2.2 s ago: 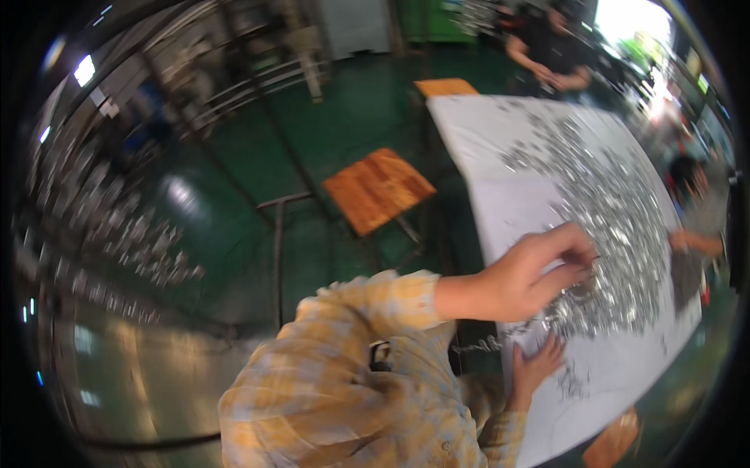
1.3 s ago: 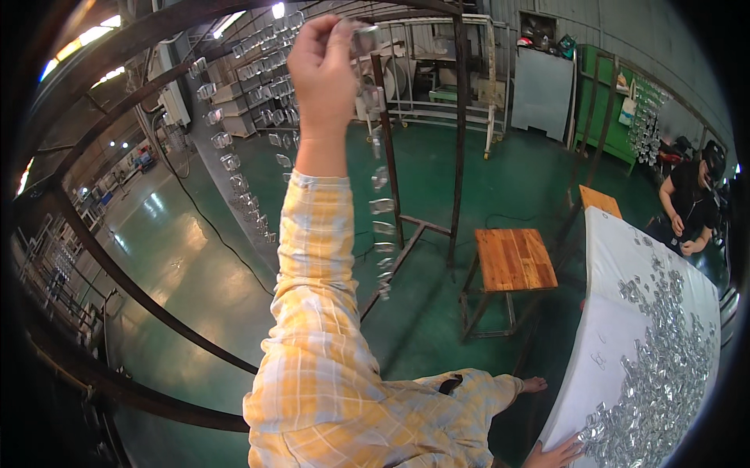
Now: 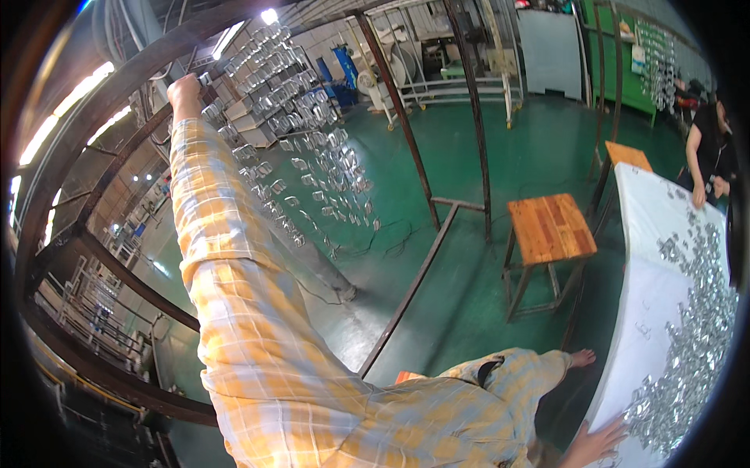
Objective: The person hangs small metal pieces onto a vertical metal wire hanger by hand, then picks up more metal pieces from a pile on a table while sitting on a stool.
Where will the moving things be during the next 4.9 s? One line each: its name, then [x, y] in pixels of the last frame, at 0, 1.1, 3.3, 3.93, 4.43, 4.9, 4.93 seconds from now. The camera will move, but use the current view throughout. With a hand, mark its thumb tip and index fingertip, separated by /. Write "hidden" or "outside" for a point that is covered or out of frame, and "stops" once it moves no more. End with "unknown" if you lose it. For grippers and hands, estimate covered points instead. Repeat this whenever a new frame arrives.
short chain of silver buckles and hooks: hidden hidden [619, 420] [602, 422] [577, 426] [571, 434] [571, 434]
left hand: [193, 71]/[194, 76] [315, 258]/[307, 252] [534, 315]/[534, 310] [575, 412]/[578, 405] [568, 423]/[574, 418] [605, 420]/[607, 418] [607, 421]/[608, 420]

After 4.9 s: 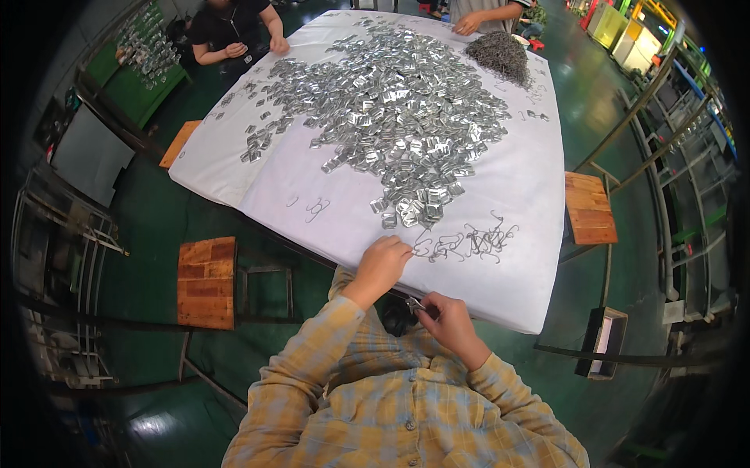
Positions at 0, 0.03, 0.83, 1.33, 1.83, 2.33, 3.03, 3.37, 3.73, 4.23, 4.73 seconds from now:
short chain of silver buckles and hooks: [415, 304] [415, 304] [406, 297] [409, 298] [409, 302] [410, 297] [418, 291] [427, 295] [426, 299] [425, 305] [426, 314]
silver metal buckle: hidden hidden hidden hidden [436, 211] [446, 219] [422, 281] hidden hidden hidden hidden
left hand: [409, 255]/[408, 252] [412, 252]/[410, 250] [399, 277]/[395, 276] [404, 295]/[402, 291] [402, 302]/[400, 299] [404, 296]/[403, 292] [411, 296]/[408, 291] [409, 244]/[409, 241] [408, 238]/[406, 237] [304, 101]/[305, 113] [424, 243]/[427, 236]
right hand: [420, 312]/[423, 308] [420, 313]/[423, 308] [417, 307]/[419, 298] [414, 304]/[417, 295] [436, 217]/[441, 206] [441, 226]/[442, 225] [423, 288]/[431, 284] [431, 299]/[439, 297] [432, 304]/[440, 302] [430, 313]/[438, 309] [427, 321]/[436, 317]

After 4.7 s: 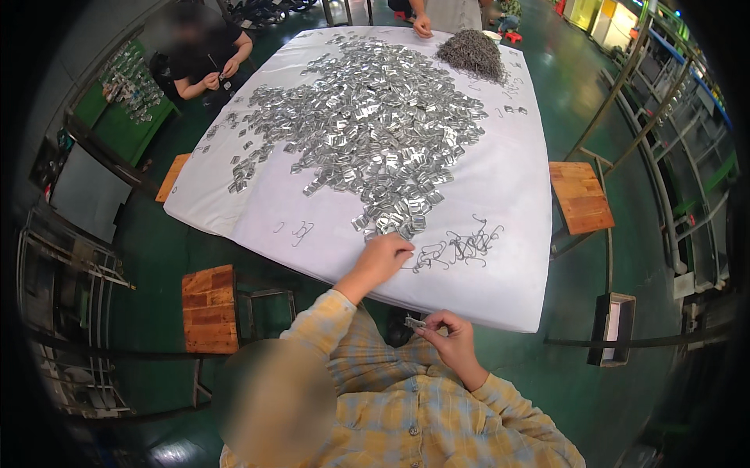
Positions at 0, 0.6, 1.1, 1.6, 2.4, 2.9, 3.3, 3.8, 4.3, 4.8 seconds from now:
short chain of silver buckles and hooks: [415, 324] [408, 324] [412, 318] [415, 309] [403, 325] [407, 315] [415, 310] [417, 310] [419, 310] [410, 304]
silver metal buckle: hidden hidden hidden hidden [422, 226] [420, 288] [418, 304] [418, 307] hidden hidden
left hand: [408, 254]/[411, 247] [390, 248]/[391, 245] [393, 250]/[393, 249] [405, 309]/[402, 304] [393, 324]/[393, 318] [400, 314]/[398, 308] [404, 316]/[403, 309] [404, 315]/[402, 308] [396, 269]/[396, 269] [399, 299]/[396, 295]
right hand: [417, 331]/[425, 327] [411, 331]/[418, 326] [414, 324]/[421, 319] [419, 316]/[425, 311] [418, 229]/[424, 222] [426, 284]/[423, 279] [421, 310]/[411, 299] [425, 313]/[422, 288] [424, 313]/[426, 291] [414, 309]/[422, 290]

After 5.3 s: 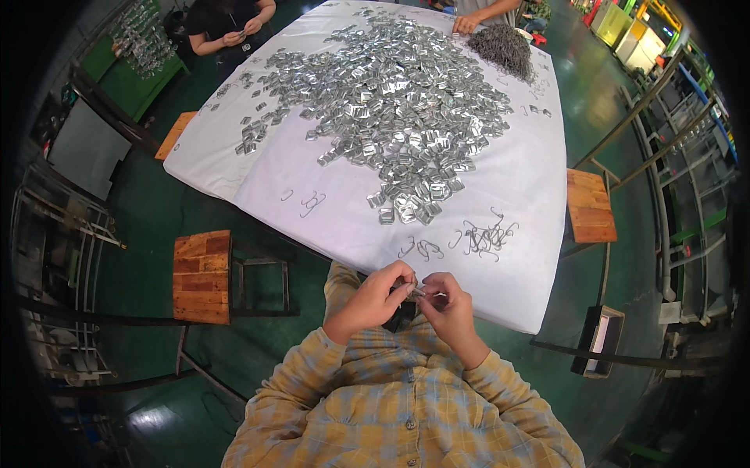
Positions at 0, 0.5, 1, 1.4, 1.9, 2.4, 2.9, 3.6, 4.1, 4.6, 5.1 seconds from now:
silver metal buckle: hidden [432, 209] [422, 270] [421, 287] hidden hidden hidden hidden hidden hidden hidden
silver metal buckle: hidden hidden hidden hidden hidden hidden hidden [432, 208] [426, 272] hidden hidden
left hand: [411, 288]/[407, 282] [410, 294]/[409, 289] [411, 285]/[409, 279] [409, 294]/[407, 289] [404, 259]/[404, 257] [388, 250]/[385, 245] [409, 284]/[408, 279] [410, 287]/[408, 282] [413, 288]/[411, 281] [395, 263]/[402, 248] [325, 228]/[323, 212]
right hand: [417, 300]/[426, 282] [433, 216]/[435, 205] [426, 261]/[424, 262] [425, 289]/[426, 286] [428, 297]/[430, 293] [426, 297]/[428, 291] [418, 292]/[421, 286] [426, 217]/[432, 210] [426, 277]/[423, 272] [435, 299]/[434, 294] [435, 301]/[433, 294]

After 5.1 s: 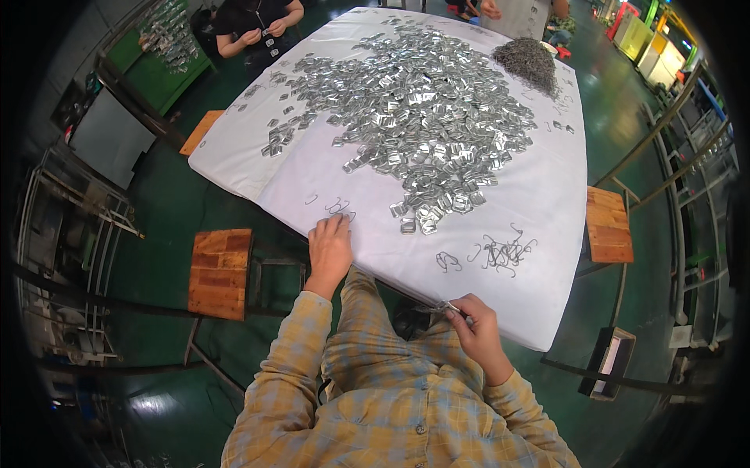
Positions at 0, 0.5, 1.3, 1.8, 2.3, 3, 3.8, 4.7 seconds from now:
short chain of silver buckles and hooks: [443, 308] [437, 310] [433, 317] stops
left hand: [347, 233]/[346, 218] [330, 220]/[333, 211] [401, 264]/[403, 252] [388, 241]/[387, 239] [339, 213]/[339, 213] [307, 201]/[309, 197] [330, 215]/[330, 217] [346, 215]/[348, 209]
right hand: [450, 312]/[449, 306] [445, 316]/[444, 310] [439, 323]/[438, 316] stops

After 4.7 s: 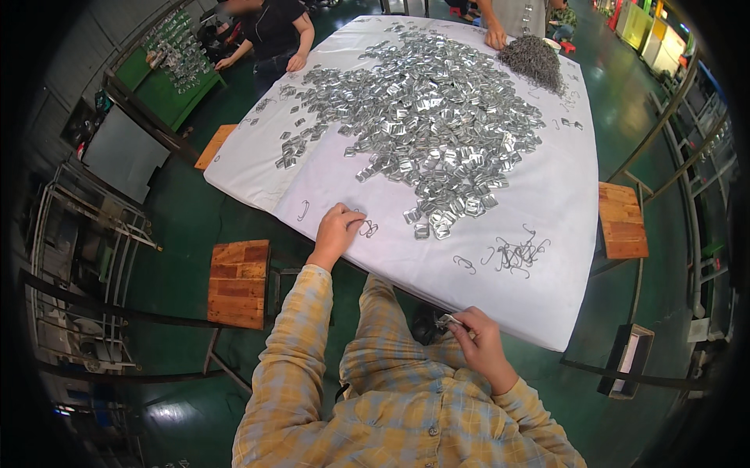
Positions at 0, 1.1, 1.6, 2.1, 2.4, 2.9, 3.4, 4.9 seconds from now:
small wire hook: hidden hidden hidden [462, 260] [460, 260] [441, 288] [441, 300] hidden
left hand: [360, 223]/[363, 218] [354, 218]/[351, 218] [381, 243]/[380, 233] [456, 265]/[460, 260] [452, 266]/[452, 266] [437, 281]/[437, 278] [436, 304]/[435, 300] [448, 310]/[447, 303]
right hand: [453, 327]/[451, 320] [454, 325]/[451, 318] [459, 326]/[458, 320] [458, 327]/[455, 321] [459, 325]/[456, 319] [455, 316]/[453, 313] [446, 316]/[447, 308] [459, 311]/[457, 300]

